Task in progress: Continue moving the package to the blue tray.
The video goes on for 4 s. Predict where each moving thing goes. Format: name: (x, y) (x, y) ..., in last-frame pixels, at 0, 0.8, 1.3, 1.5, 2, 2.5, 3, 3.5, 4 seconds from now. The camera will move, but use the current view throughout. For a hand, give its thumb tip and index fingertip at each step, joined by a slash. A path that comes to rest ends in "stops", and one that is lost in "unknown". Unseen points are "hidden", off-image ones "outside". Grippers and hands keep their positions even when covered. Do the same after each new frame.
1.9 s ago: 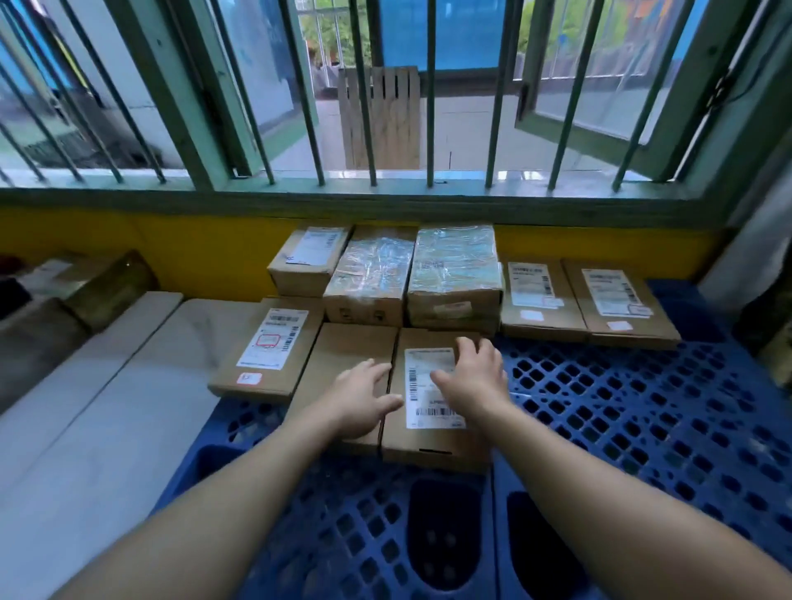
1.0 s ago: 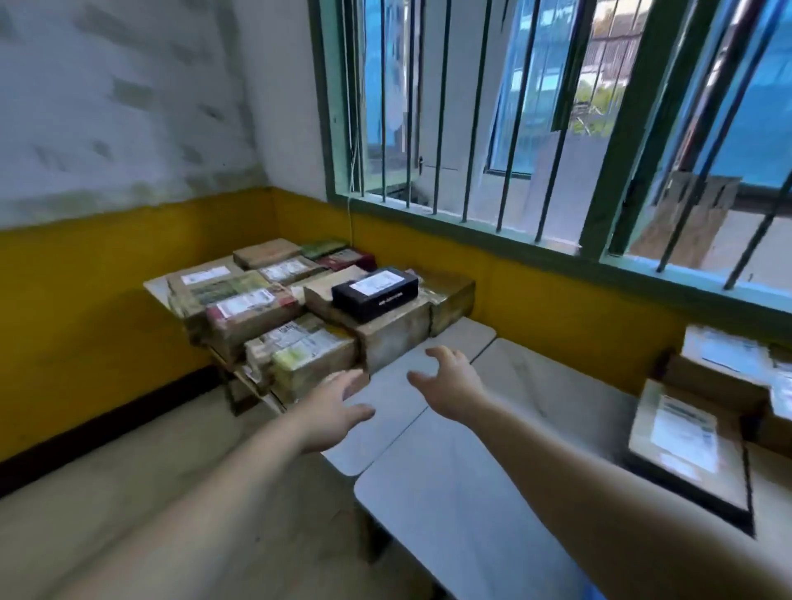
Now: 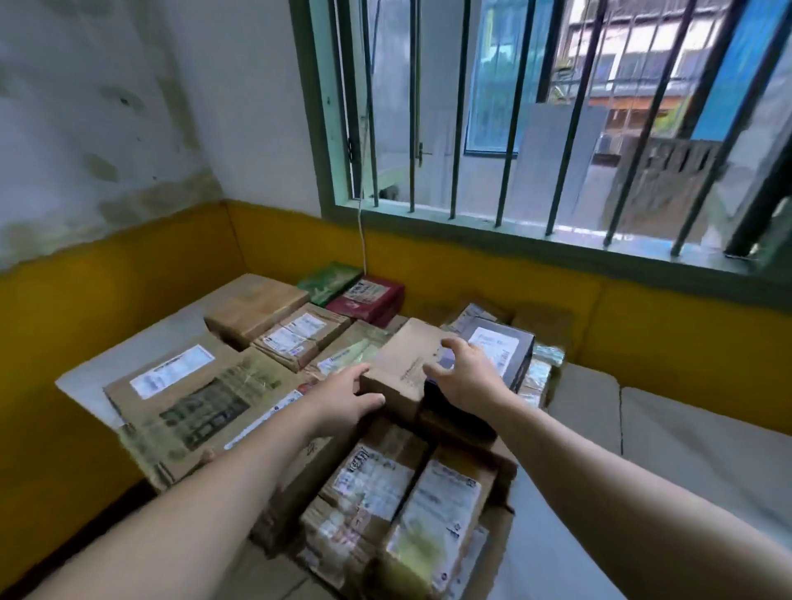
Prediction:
plain tan cardboard box: (406, 362) (406, 366) (400, 355) (403, 312) (521, 338) hidden hidden hidden hidden
left hand: (382, 396)/(368, 363) (390, 371)/(394, 340) (374, 361)/(387, 329) (370, 329)/(383, 293) (464, 355)/(488, 287) unknown
right hand: (423, 359)/(441, 337) (393, 329)/(423, 319) (389, 325)/(427, 322) (398, 303)/(430, 292) (523, 324)/(604, 301) unknown

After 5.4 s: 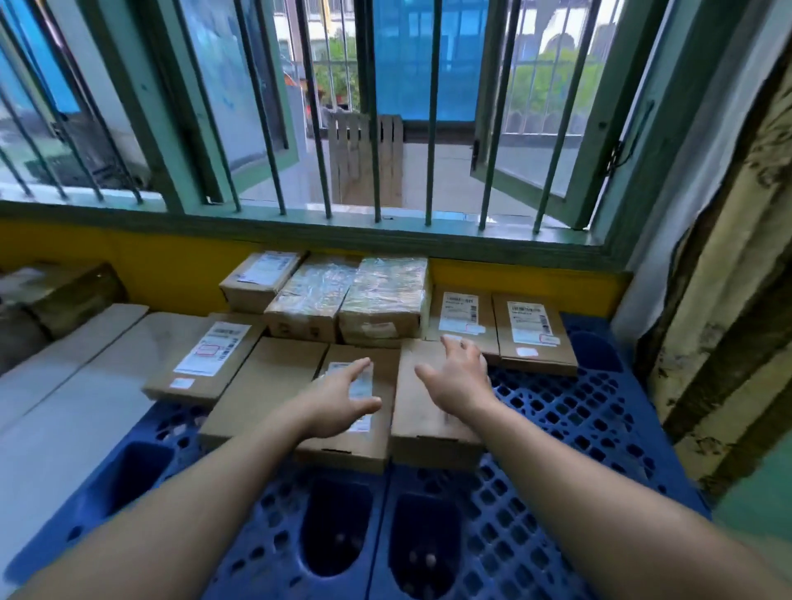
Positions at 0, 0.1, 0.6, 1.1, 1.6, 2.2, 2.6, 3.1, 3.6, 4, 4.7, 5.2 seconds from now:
left hand: (382, 397)/(370, 353) (334, 390)/(322, 344) outside outside outside outside outside outside outside unknown
right hand: (418, 361)/(445, 332) (373, 347)/(399, 316) outside outside outside outside outside outside outside unknown

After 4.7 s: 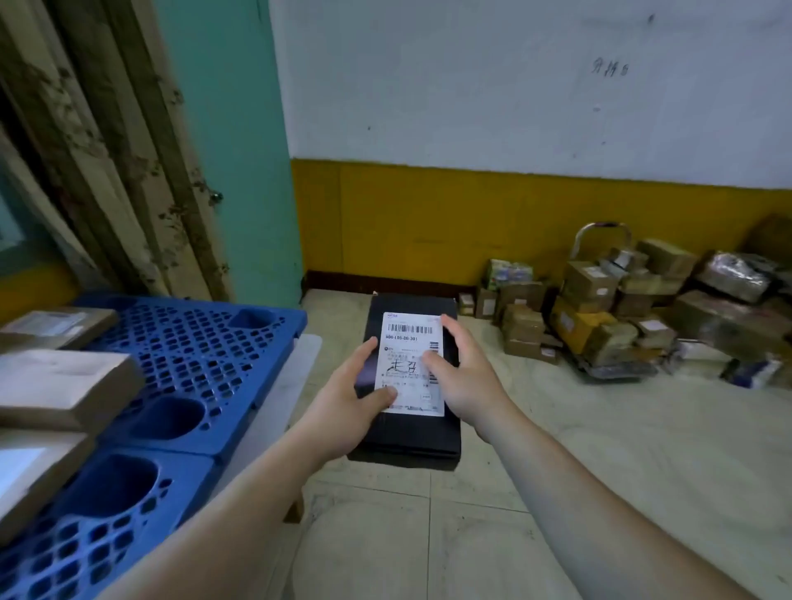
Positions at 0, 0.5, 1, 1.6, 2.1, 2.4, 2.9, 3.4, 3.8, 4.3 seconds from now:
black box with white label: (410, 377) (345, 291) (199, 286) (129, 340) stops
left hand: (392, 381)/(372, 328) (334, 289)/(318, 263) (196, 292)/(160, 276) (132, 342)/(82, 339) (88, 334)/(32, 335) outside unknown
right hand: (425, 349)/(439, 311) (352, 272)/(360, 251) (194, 273)/(190, 253) (115, 331)/(101, 320) (62, 320)/(43, 309) outside unknown

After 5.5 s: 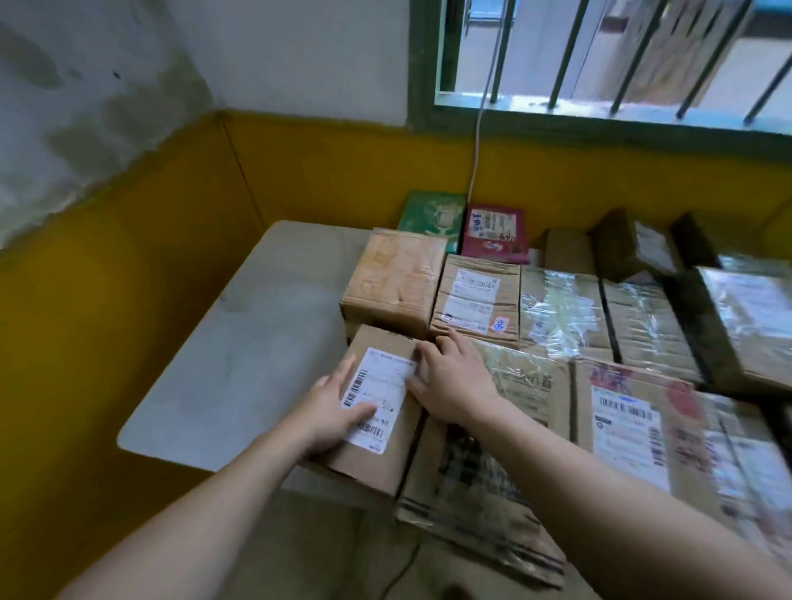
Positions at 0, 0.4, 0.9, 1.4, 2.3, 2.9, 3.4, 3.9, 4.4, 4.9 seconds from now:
flat brown box with white label: (374, 406) (357, 400) (399, 395) outside hidden hidden outside outside outside outside
left hand: (374, 404)/(352, 350) (353, 393)/(333, 342) (372, 383)/(368, 305) outside unknown
right hand: (406, 368)/(416, 342) (384, 365)/(399, 332) (429, 361)/(479, 316) unknown

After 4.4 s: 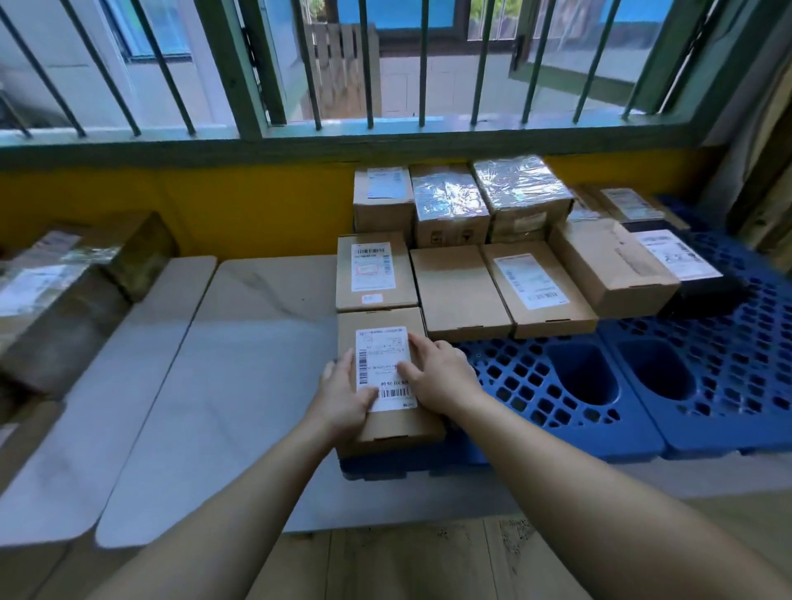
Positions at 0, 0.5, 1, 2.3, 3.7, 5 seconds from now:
left hand: (373, 382)/(353, 342) (235, 365)/(217, 319) outside outside outside outside
right hand: (398, 357)/(409, 326) (281, 318)/(309, 284) outside outside outside unknown

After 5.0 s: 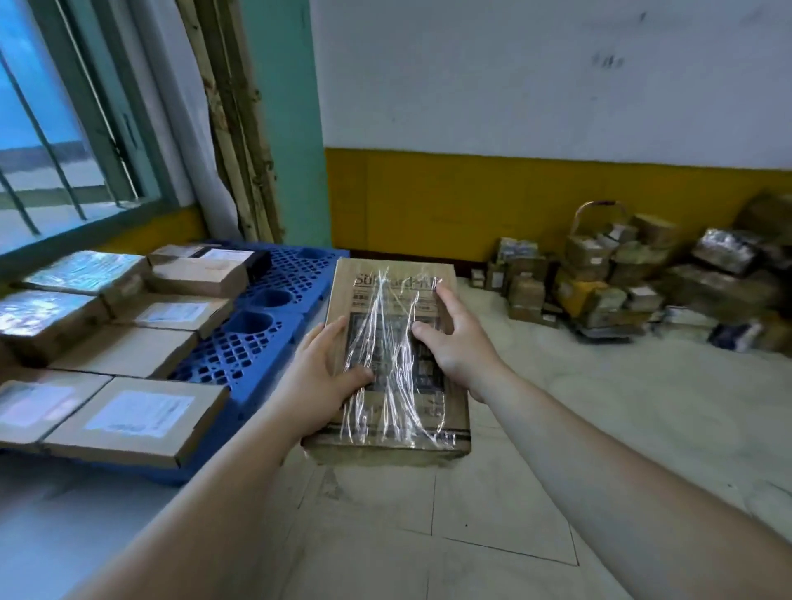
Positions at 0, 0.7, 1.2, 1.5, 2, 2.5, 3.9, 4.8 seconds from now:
taped cardboard box with black print: (394, 356) (301, 260) (237, 270) (271, 279) (275, 297) (261, 304) hidden hidden
left hand: (373, 364)/(341, 308) (284, 275)/(248, 252) (222, 297)/(170, 290) (248, 311)/(196, 313) (252, 332)/(200, 339) (178, 341)/(156, 371) unknown
right hand: (413, 318)/(437, 280) (293, 250)/(298, 229) (206, 275)/(195, 255) (228, 294)/(209, 279) (233, 313)/(214, 301) (214, 317)/(190, 303) unknown

